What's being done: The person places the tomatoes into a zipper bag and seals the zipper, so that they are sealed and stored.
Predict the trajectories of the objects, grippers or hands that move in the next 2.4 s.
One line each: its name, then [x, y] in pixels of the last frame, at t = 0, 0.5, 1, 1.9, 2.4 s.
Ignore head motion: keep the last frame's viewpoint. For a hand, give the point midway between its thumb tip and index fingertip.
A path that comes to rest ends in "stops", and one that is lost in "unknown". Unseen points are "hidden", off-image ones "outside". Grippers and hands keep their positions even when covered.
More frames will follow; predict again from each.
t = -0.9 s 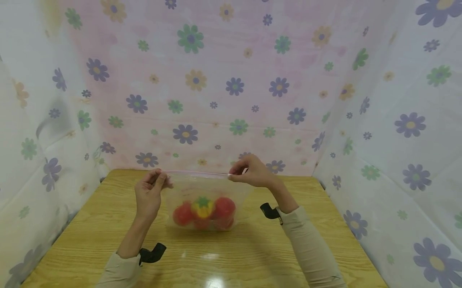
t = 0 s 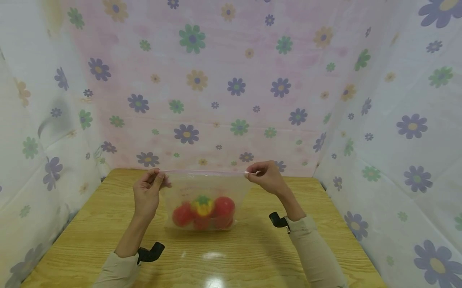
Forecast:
clear zipper bag of tomatoes: [205, 201] [206, 201] [208, 202] [212, 214] [212, 210]
left hand: [167, 174] [167, 173] [169, 174] [178, 174] [179, 170]

